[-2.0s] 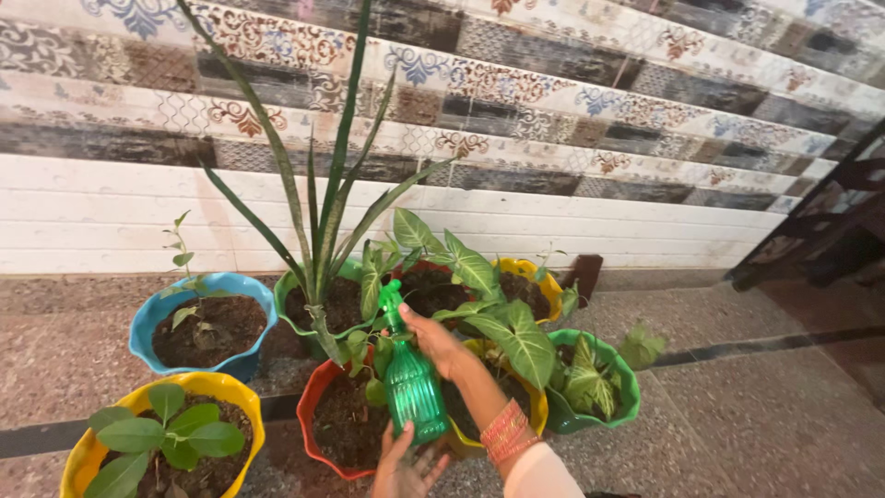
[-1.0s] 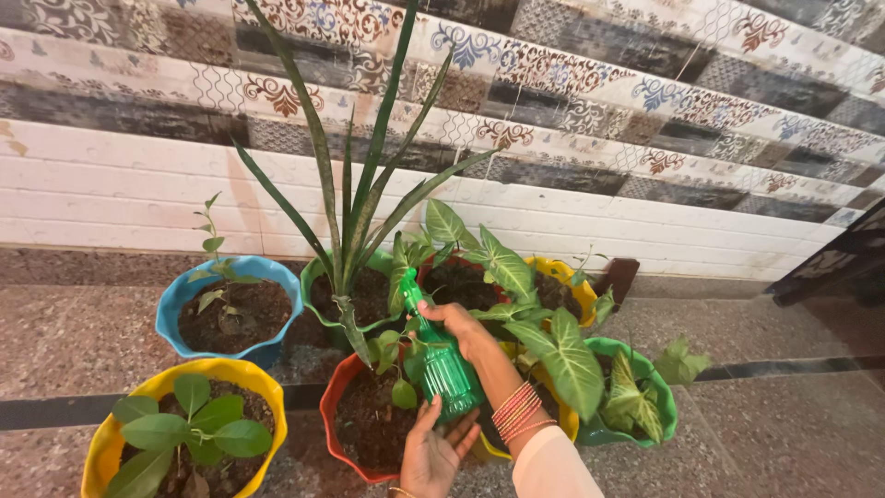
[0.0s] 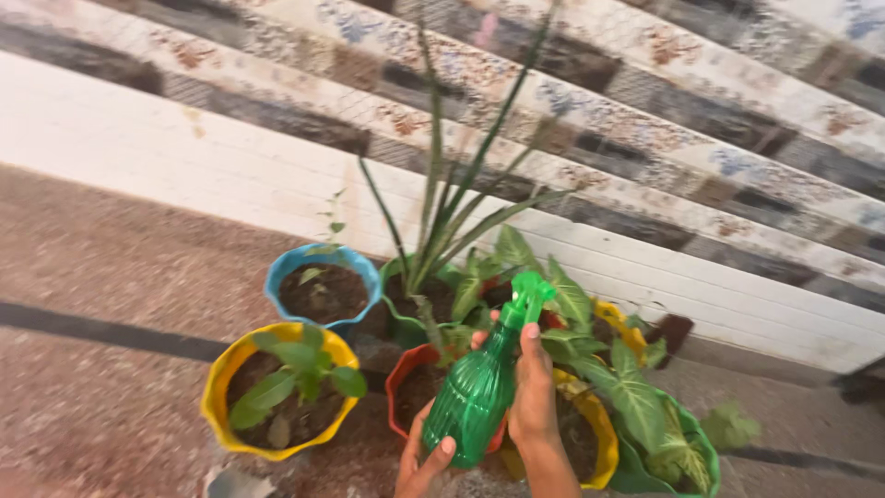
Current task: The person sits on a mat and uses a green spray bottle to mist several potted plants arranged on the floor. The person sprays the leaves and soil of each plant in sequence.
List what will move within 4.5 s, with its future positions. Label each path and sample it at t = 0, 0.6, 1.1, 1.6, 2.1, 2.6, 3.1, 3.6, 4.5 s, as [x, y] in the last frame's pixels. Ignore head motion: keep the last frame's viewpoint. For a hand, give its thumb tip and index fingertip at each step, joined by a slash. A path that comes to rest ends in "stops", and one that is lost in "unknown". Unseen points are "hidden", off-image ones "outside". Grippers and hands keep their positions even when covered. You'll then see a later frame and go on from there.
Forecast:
green spray bottle: [484, 380] [367, 367] [358, 378] [357, 383] [374, 460] outside outside outside outside
left hand: [449, 439]/[442, 398] [373, 432]/[357, 411] [360, 436]/[352, 417] [361, 442]/[354, 423] outside/[388, 453] outside outside outside outside
right hand: [533, 329]/[495, 319] [359, 307]/[343, 321] [347, 320]/[334, 342] [345, 324]/[331, 350] [351, 406]/[342, 417] [380, 457]/[357, 471] [385, 451]/[357, 472] [380, 454]/[356, 474] [487, 488]/[451, 492]

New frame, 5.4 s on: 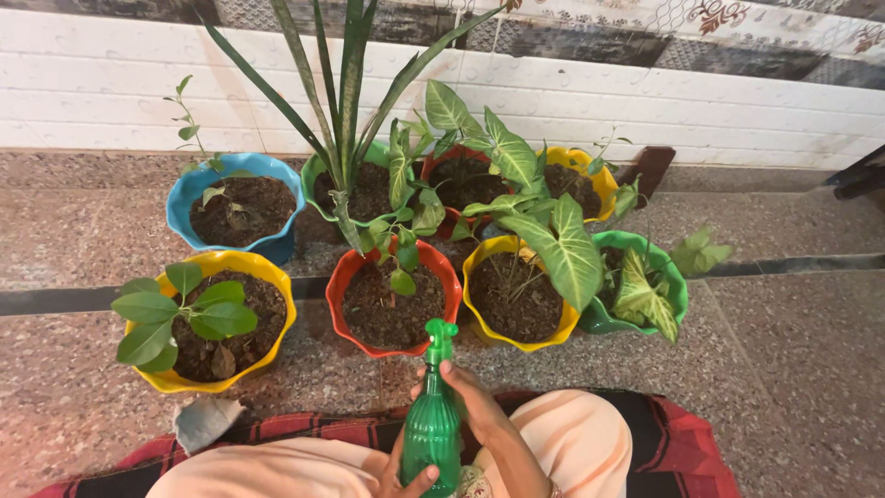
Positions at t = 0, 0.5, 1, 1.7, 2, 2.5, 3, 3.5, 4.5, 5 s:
green spray bottle: [433, 418] [436, 416] [440, 419] [584, 378] [598, 377] [598, 377] [645, 375] [720, 363] [692, 352] [690, 353]
left hand: [434, 471]/[424, 412] [439, 466]/[424, 408] [440, 473]/[424, 413] [591, 414]/[572, 390] [613, 409]/[587, 388] [612, 413]/[584, 390] [656, 421]/[623, 379] [728, 398]/[692, 369] [704, 382]/[670, 362] [701, 384]/[669, 364]
right hand: [447, 363]/[422, 374] [453, 362]/[425, 360] [461, 367]/[430, 365] [610, 316]/[573, 322] [620, 318]/[588, 320] [617, 316]/[584, 321] [699, 314]/[643, 313] [772, 310]/[720, 311] [710, 305]/[681, 306] [709, 306]/[679, 307]

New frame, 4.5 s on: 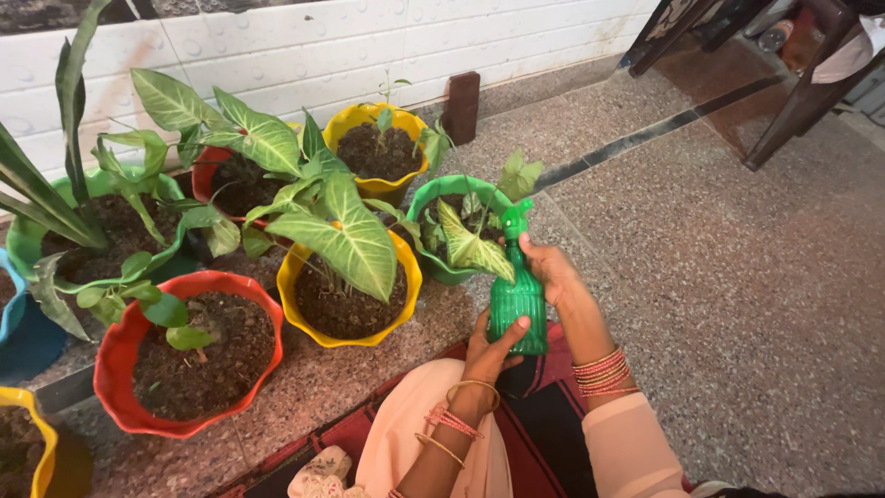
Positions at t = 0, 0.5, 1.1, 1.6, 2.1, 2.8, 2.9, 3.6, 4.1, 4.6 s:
green spray bottle: [517, 288] [515, 290] [448, 163] [406, 200] [405, 200] [412, 199] [412, 196] [193, 165] [212, 274] [230, 269]
left hand: [523, 321]/[502, 305] [521, 324]/[501, 308] [455, 216]/[432, 187] [406, 204]/[395, 211] [407, 212]/[395, 211] [403, 203]/[403, 206] [403, 202]/[401, 206] [221, 283]/[196, 214] [171, 306]/[196, 300] [181, 300]/[211, 295]
right hand: [522, 234]/[502, 242] [521, 236]/[500, 244] [472, 59]/[430, 92] [398, 134]/[389, 159] [396, 129]/[385, 159] [399, 141]/[396, 156] [398, 141]/[396, 154] outside/[120, 14] [191, 191]/[202, 215] [217, 192]/[229, 215]

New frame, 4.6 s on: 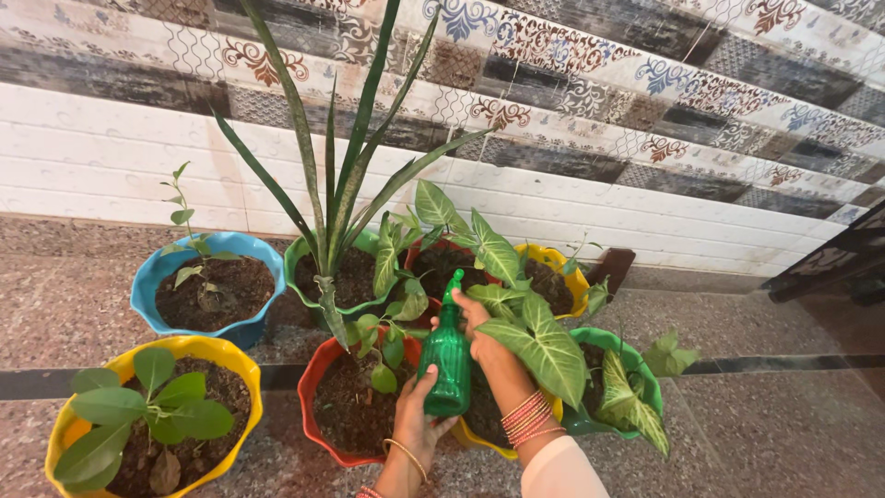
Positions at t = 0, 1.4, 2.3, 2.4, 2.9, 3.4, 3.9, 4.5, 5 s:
green spray bottle: [447, 353] [431, 348] [398, 339] [397, 337] [405, 341] [411, 333] [321, 322] [246, 385] [245, 393]
left hand: [431, 368]/[433, 369] [444, 382]/[415, 367] [416, 364]/[395, 355] [416, 364]/[395, 356] [418, 365]/[401, 359] [429, 367]/[402, 355] [331, 395]/[301, 355] [244, 439]/[216, 424] [239, 445]/[215, 428]
right hand: [454, 290]/[446, 307] [419, 278]/[400, 301] [373, 279]/[366, 292] [372, 278]/[363, 296] [380, 277]/[371, 296] [389, 284]/[385, 296] [313, 224]/[293, 250] [228, 322]/[226, 335] [228, 313]/[225, 342]

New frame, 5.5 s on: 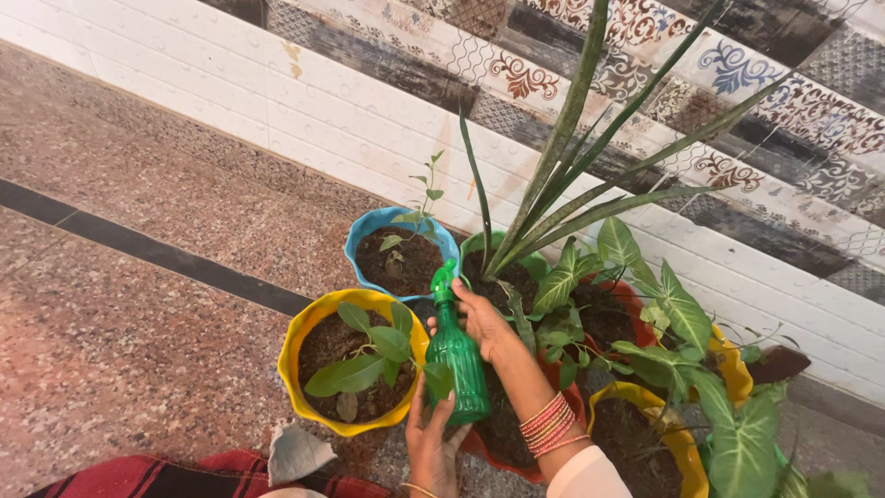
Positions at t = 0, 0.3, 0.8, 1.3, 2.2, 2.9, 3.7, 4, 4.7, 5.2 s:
green spray bottle: [452, 354] [455, 354] [457, 356] [433, 480] outside outside outside outside outside outside
left hand: [448, 397]/[425, 373] [450, 397]/[429, 375] [453, 398]/[429, 376] [383, 476]/[367, 460] outside/[295, 493] outside/[290, 497] outside outside outside outside
right hand: [456, 280]/[440, 306] [459, 279]/[442, 306] [455, 282]/[441, 304] [446, 412]/[413, 421] [451, 453]/[418, 457] [454, 443]/[421, 450] outside outside outside outside

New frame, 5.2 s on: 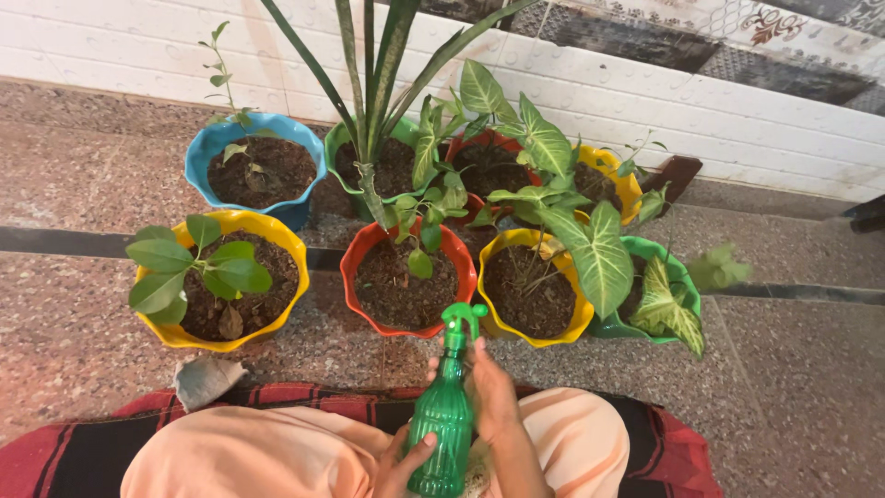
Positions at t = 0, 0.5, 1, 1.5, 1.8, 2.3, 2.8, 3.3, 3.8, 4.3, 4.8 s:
green spray bottle: [444, 411] [475, 397] [542, 385] [583, 390] [577, 384] [575, 385] [573, 388] [573, 387] [600, 394] [730, 395] [704, 384]
left hand: [429, 433]/[434, 418] [455, 420]/[464, 402] [533, 423]/[516, 382] [594, 413]/[572, 382] [583, 408]/[559, 378] [583, 407]/[563, 378] [579, 412]/[559, 378] [576, 411]/[556, 379] [608, 421]/[587, 386] [753, 417]/[716, 392] [729, 404]/[697, 382]
right hand: [482, 339]/[442, 341] [530, 334]/[487, 326] [590, 319]/[544, 322] [621, 339]/[594, 330] [631, 332]/[593, 328] [618, 333]/[588, 327] [616, 335]/[588, 328] [633, 331]/[592, 330] [654, 340]/[614, 335] [793, 353]/[737, 347] [755, 337]/[701, 337]

